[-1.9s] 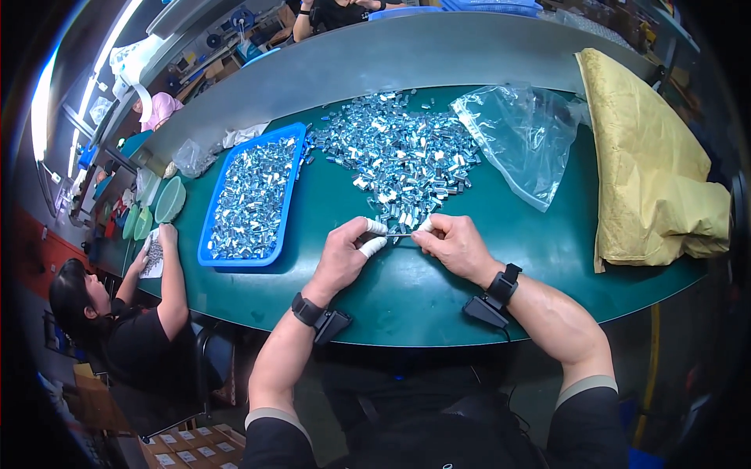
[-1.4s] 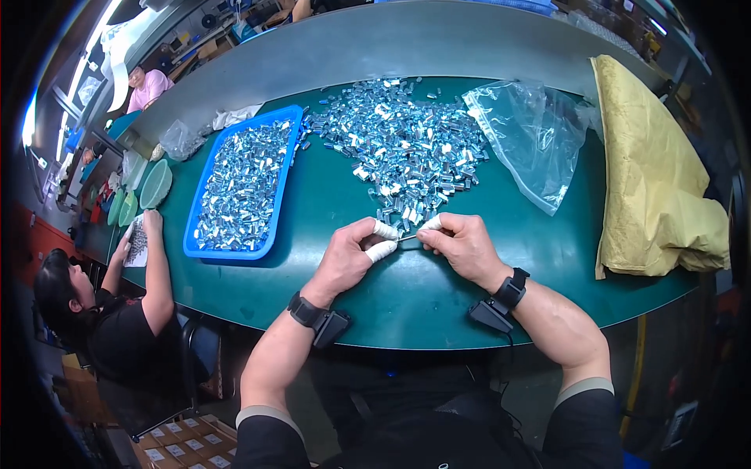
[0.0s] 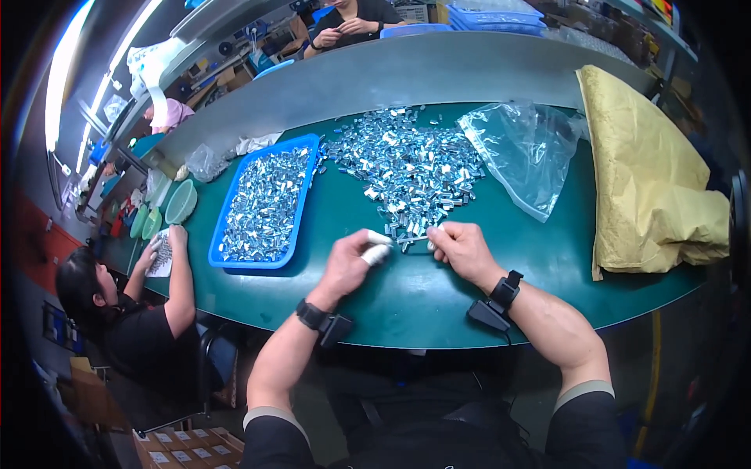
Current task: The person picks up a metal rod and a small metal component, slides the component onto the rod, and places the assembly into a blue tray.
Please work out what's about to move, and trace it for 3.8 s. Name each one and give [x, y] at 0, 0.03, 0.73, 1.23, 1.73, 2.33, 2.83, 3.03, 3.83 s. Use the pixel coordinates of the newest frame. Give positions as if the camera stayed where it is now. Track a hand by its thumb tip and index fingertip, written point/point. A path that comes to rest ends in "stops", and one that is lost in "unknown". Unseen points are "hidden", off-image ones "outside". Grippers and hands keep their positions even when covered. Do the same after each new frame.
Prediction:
thin metal rod: [417, 239] [417, 236] [414, 233] [409, 234] [411, 236] [411, 242] [410, 250] [407, 249] [402, 240]
small metal component: hidden hidden [370, 204] [387, 233] [395, 239] [398, 243] [403, 250] [402, 249] hidden
left hand: [387, 252]/[388, 244] [376, 246]/[377, 239] [373, 217]/[371, 204] [383, 238]/[384, 229] [388, 243]/[390, 234] [394, 250]/[397, 240] [399, 252]/[401, 244] [398, 252]/[400, 244] [309, 200]/[308, 184]

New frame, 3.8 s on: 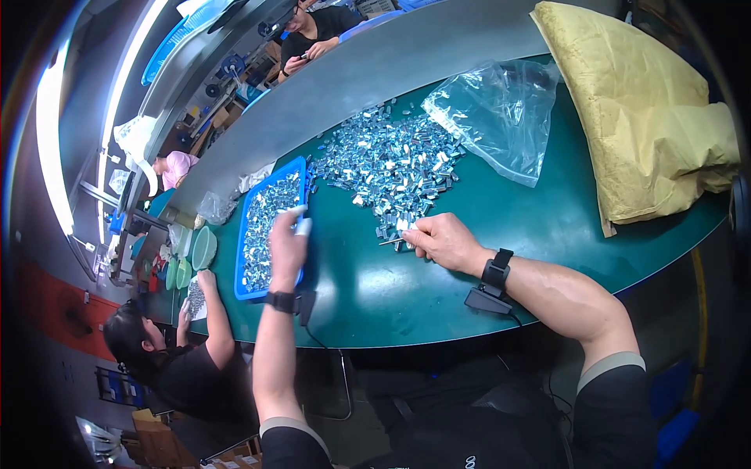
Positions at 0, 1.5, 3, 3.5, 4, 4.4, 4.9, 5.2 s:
thin metal rod: [392, 242] [392, 244] [397, 254] [391, 237] [393, 244] [397, 247] [405, 252] [407, 253]
small metal component: hidden [374, 245] [393, 254] hidden hidden hidden hidden hidden
small metal component: hidden hidden hidden hidden [380, 248] [385, 251] [397, 255] [400, 255]
left hand: [305, 223]/[300, 209] [374, 249]/[375, 241] [390, 256]/[388, 249] [300, 240]/[292, 228] [380, 256]/[374, 246] [386, 257]/[379, 249] [397, 262]/[393, 254] [399, 263]/[397, 253]
right hand: [403, 234]/[414, 249] [405, 236]/[416, 251] [402, 249]/[415, 261] [406, 232]/[415, 245] [408, 241]/[415, 247] [411, 245]/[415, 248] stops

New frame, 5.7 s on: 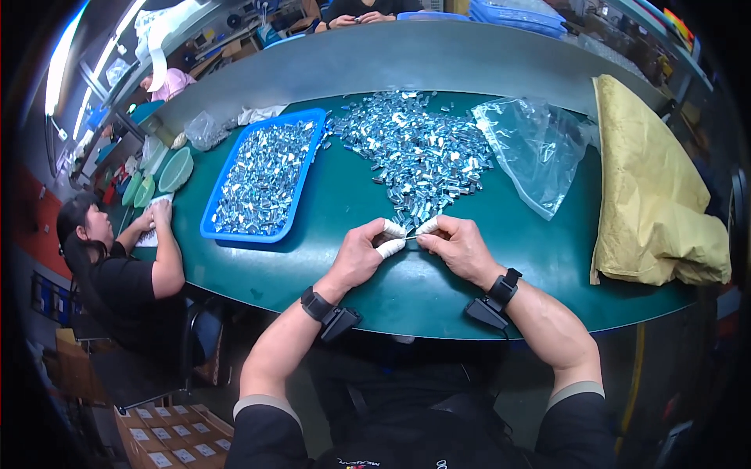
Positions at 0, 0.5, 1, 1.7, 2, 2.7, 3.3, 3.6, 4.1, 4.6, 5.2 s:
thin metal rod: [412, 237] [405, 231] [415, 218] [407, 230] [406, 234] [406, 239] [404, 241] [410, 219] [413, 211] [406, 221] [407, 226]
small metal component: [405, 238] [386, 230] hidden hidden hidden hidden hidden hidden hidden hidden hidden
small metal component: hidden hidden hidden hidden hidden hidden hidden hidden hidden [382, 209] [393, 224]
left hand: [403, 246]/[402, 237] [380, 232]/[380, 225] [355, 209]/[353, 197] [382, 240]/[387, 223] [385, 243]/[392, 230] [389, 246]/[396, 233] [392, 245]/[398, 235] [323, 209]/[327, 197] [377, 212]/[385, 193] [377, 216]/[378, 205] [391, 227]/[391, 218]
right hand: [420, 233]/[423, 244] [421, 223]/[426, 242] [432, 211]/[432, 232] [423, 222]/[429, 238] [422, 228]/[428, 240] [418, 240]/[426, 250] [411, 237]/[421, 250] [423, 216]/[425, 238] [430, 208]/[430, 232] [423, 218]/[428, 240] [421, 225]/[424, 239]

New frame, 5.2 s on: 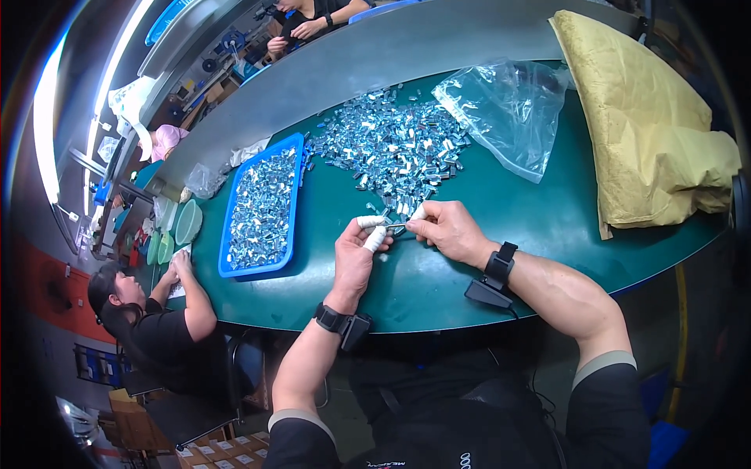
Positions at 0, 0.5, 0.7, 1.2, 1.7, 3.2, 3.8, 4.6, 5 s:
thin metal rod: [397, 225] [398, 234] [397, 236] [393, 209] [394, 215] [406, 239] [414, 236] [400, 229] [409, 229]
small metal component: hidden hidden hidden hidden [380, 217] [401, 241] [405, 239] hidden hidden
left hand: [383, 229]/[382, 220] [391, 233]/[390, 226] [387, 237]/[387, 230] [297, 215]/[290, 202] [379, 224]/[375, 212] [402, 250]/[402, 237] [404, 244]/[405, 235] [351, 232]/[349, 223] [347, 223]/[346, 205]
right hand: [409, 221]/[417, 233] [404, 229]/[418, 243] [403, 228]/[418, 247] [410, 207]/[418, 227] [410, 215]/[419, 231] [413, 238]/[423, 244] [417, 233]/[430, 245] [415, 222]/[426, 232] [419, 222]/[420, 221]

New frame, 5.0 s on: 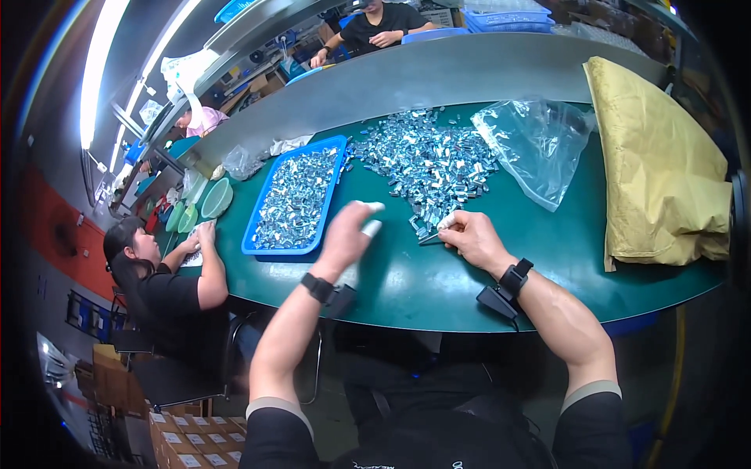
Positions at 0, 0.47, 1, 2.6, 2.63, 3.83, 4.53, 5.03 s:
thin metal rod: [429, 238] [427, 238] [425, 237] [438, 244] [438, 244] [432, 213] [424, 236] [428, 245]
small metal component: hidden hidden [406, 246] [428, 246] [427, 245] hidden hidden hidden
small metal component: hidden hidden hidden hidden hidden hidden [411, 237] [425, 246]
left hand: [373, 224]/[376, 207] [394, 249]/[396, 233] [403, 252]/[401, 243] [427, 252]/[422, 246] [427, 251]/[422, 246] [354, 214]/[355, 200] [410, 244]/[408, 233] [424, 253]/[422, 244]
right hand: [439, 233]/[440, 232] [440, 238]/[438, 236] [437, 234]/[434, 232] [448, 244]/[453, 243] [448, 244]/[453, 243] [447, 212]/[450, 229] [438, 238]/[445, 240] [434, 241]/[445, 251]

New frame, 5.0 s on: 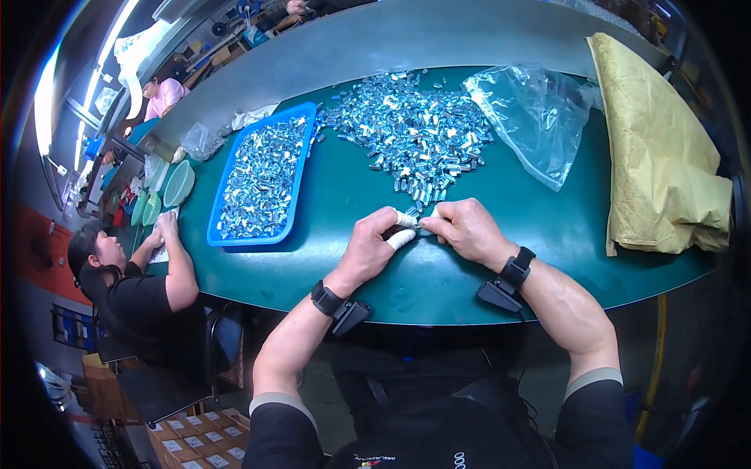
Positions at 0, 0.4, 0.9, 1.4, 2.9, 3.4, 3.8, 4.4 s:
thin metal rod: [418, 226] [416, 224] [414, 196] [413, 205] [412, 212] [420, 188] [418, 192] [410, 217]
small metal component: hidden hidden hidden hidden hidden [415, 218] [411, 218] [399, 220]
left hand: [413, 235]/[410, 225] [408, 232]/[406, 223] [274, 190]/[272, 178] [395, 225]/[395, 210] [396, 225]/[397, 215] [298, 191]/[292, 178] [407, 225]/[406, 211] [397, 227]/[393, 216]
right hand: [424, 222]/[437, 232] [420, 219]/[431, 227] [432, 193]/[434, 200] [430, 199]/[435, 208] [426, 201]/[433, 218] [438, 184]/[441, 198] [434, 190]/[437, 204] [426, 215]/[433, 221]

